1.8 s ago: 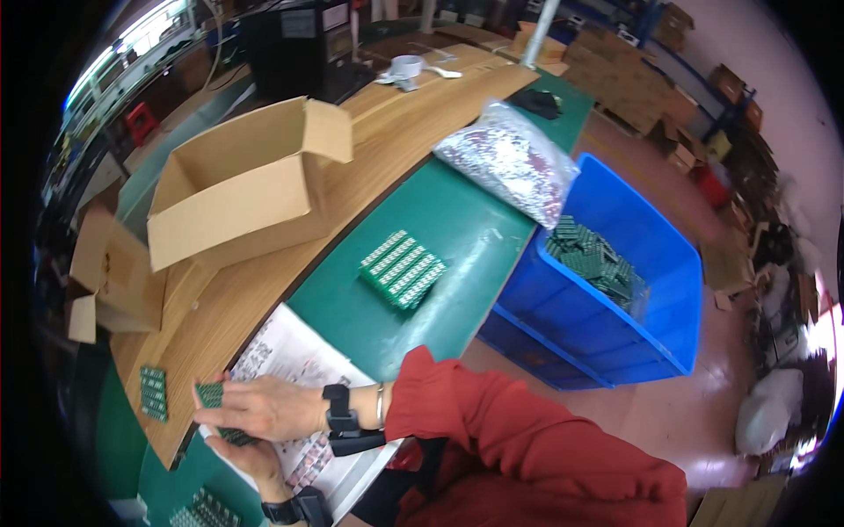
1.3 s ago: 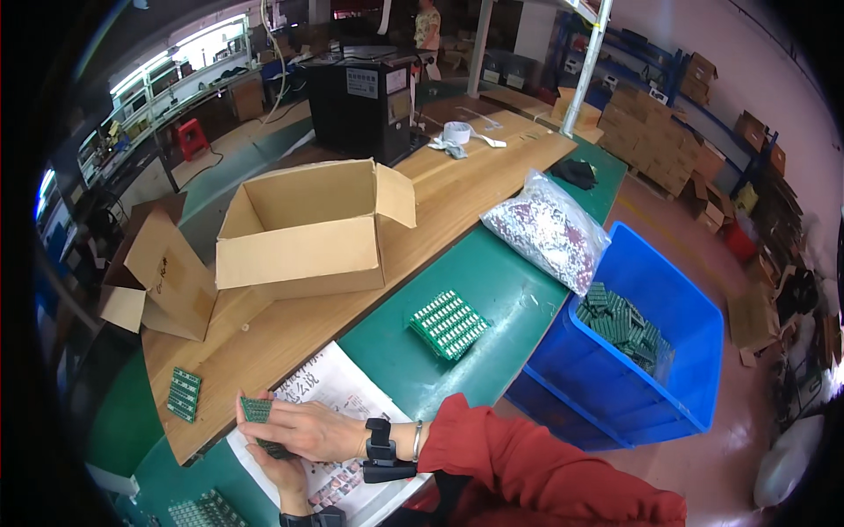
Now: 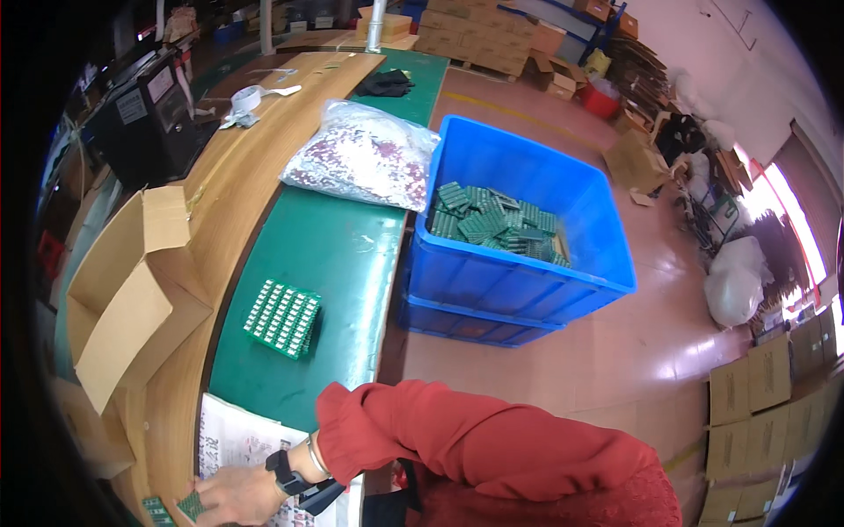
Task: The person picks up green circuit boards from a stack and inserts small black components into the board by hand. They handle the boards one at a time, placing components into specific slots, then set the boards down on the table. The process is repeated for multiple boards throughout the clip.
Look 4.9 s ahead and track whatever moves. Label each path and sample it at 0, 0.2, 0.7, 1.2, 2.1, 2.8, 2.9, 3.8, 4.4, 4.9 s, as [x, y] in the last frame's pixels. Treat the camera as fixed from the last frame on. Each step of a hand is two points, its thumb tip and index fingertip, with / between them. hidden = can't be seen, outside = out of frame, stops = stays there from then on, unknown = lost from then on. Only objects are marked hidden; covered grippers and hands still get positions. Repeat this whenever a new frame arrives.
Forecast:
green circuit board: [196, 509] [206, 522] [208, 510] stops
left hand: outside/[198, 524] outside/[183, 511] outside/[173, 491] outside/[177, 497] outside/[179, 498] outside/[179, 497] outside/[180, 499] outside/[182, 499] stops
right hand: [234, 524]/[213, 526] [228, 523]/[194, 525] [226, 499]/[188, 501] [231, 502]/[200, 508] [235, 499]/[203, 499] [245, 504]/[215, 510] [244, 503]/[215, 509] [239, 506]/[214, 513] [234, 513]/[201, 517] [233, 511]/[196, 517]

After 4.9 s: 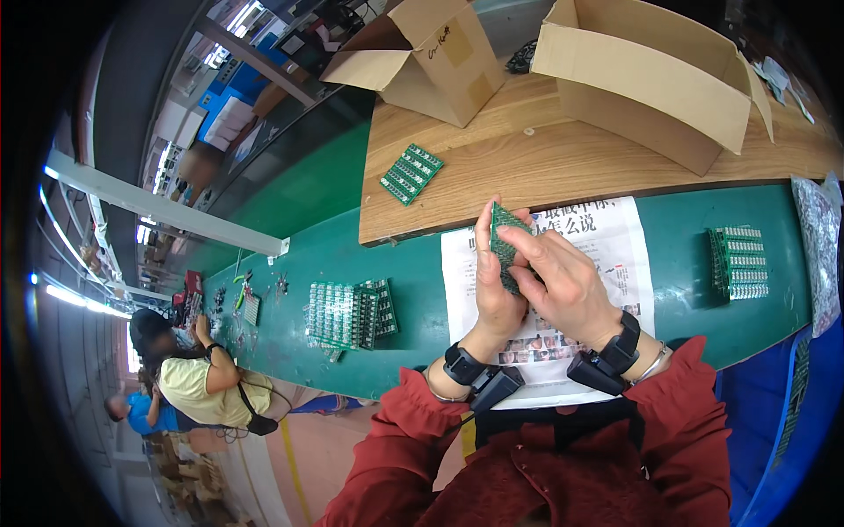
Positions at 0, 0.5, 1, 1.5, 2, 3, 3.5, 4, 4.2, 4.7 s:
left hand: [467, 252]/[496, 201] [465, 250]/[499, 199] [462, 247]/[497, 200] [469, 264]/[498, 198] [457, 260]/[497, 197] [444, 252]/[487, 196] [460, 253]/[497, 196] [448, 249]/[495, 197] [433, 245]/[482, 194] [423, 243]/[476, 195]

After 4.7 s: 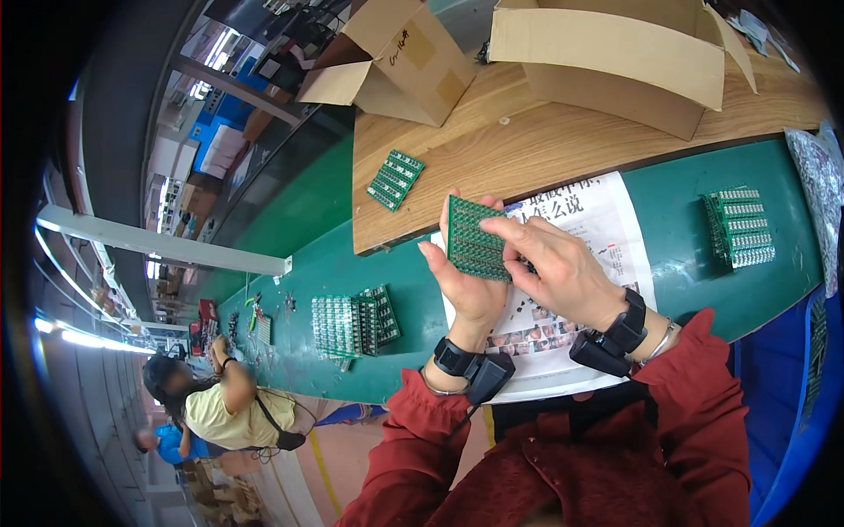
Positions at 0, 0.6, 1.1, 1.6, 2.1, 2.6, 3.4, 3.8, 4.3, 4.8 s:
left hand: [408, 247]/[457, 192] [408, 248]/[458, 193] [399, 246]/[456, 191] [400, 247]/[454, 192] [412, 248]/[463, 191] [405, 248]/[444, 196] [415, 247]/[440, 199] [427, 243]/[448, 194] [442, 244]/[456, 194] [453, 245]/[454, 193]
right hand: [515, 263]/[491, 227] [514, 266]/[495, 238] [511, 268]/[493, 240] [513, 266]/[495, 241] [510, 267]/[488, 242] [512, 276]/[490, 245] [505, 277]/[478, 252] [511, 275]/[483, 257] [509, 274]/[481, 248] [516, 269]/[494, 252]

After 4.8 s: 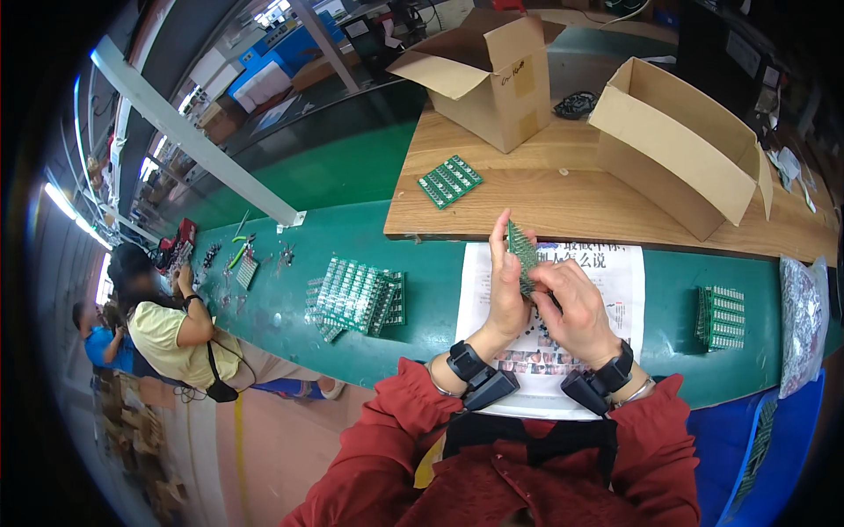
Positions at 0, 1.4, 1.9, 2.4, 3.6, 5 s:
green circuit board: [521, 256] [529, 264] [534, 263] [523, 257] [565, 278] [710, 297]
left hand: [503, 255]/[505, 213] [523, 262]/[514, 213] [534, 269]/[522, 219] [508, 243]/[512, 210] [547, 271]/[547, 240] [557, 281]/[552, 238]
right hand: [540, 295]/[534, 273] [537, 295]/[546, 257] [544, 293]/[536, 268] [531, 292]/[541, 236] [580, 320]/[560, 235] [715, 327]/[706, 258]

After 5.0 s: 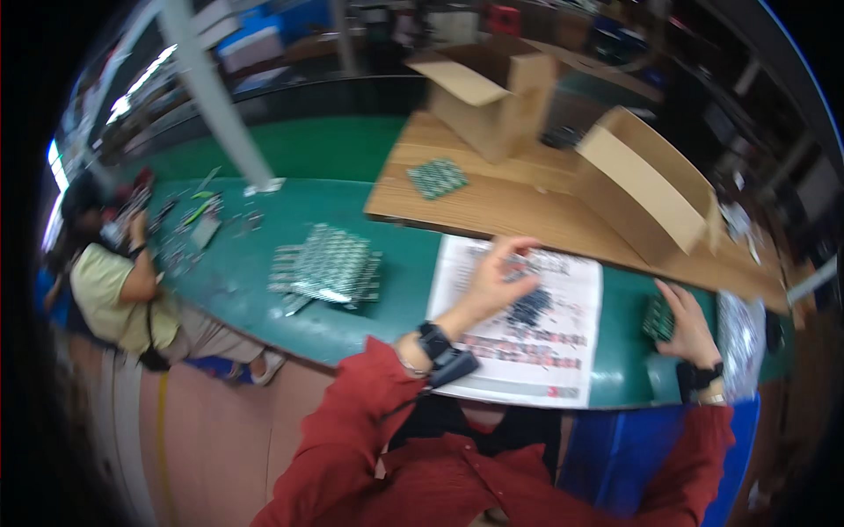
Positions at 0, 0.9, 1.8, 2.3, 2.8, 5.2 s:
green circuit board: [662, 316] [681, 320] stops
green circuit board: [331, 262] [345, 247] [557, 273] [562, 277] [550, 283] [566, 266]
left hand: [534, 281]/[536, 243] [370, 252]/[324, 202] [547, 265]/[547, 241] [539, 263]/[536, 258] [535, 255]/[530, 260] [549, 275]/[541, 280]
right hand: [663, 344]/[662, 283] [578, 334]/[576, 278] [576, 283]/[557, 239] [585, 277]/[546, 260] [561, 293]/[546, 251] [587, 271]/[561, 249]

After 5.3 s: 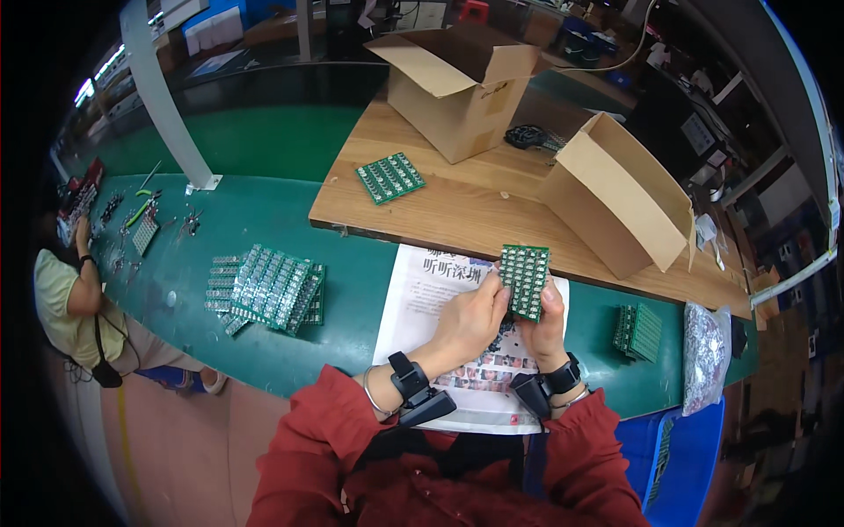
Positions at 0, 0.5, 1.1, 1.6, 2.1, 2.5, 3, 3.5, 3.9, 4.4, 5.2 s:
green circuit board: [524, 281] [533, 276] [513, 295] [524, 284] [521, 286] [523, 286] [527, 280] [524, 279] [535, 275] [532, 276] [523, 277]
left hand: [505, 291]/[496, 295] [508, 296]/[501, 294] [490, 267]/[481, 276] [495, 275]/[486, 281] [496, 275]/[487, 282] [494, 275]/[486, 284] [498, 282]/[486, 291] [496, 277]/[488, 284] [500, 286]/[489, 294] [499, 283]/[491, 288] [513, 297]/[506, 299]
right hand: [547, 287]/[519, 259] [559, 279]/[524, 254] [539, 303]/[506, 266] [555, 288]/[520, 266] [548, 290]/[519, 259] [552, 287]/[520, 262] [556, 283]/[521, 260] [557, 282]/[521, 261] [565, 279]/[535, 254] [564, 281]/[527, 255] [545, 286]/[524, 252]

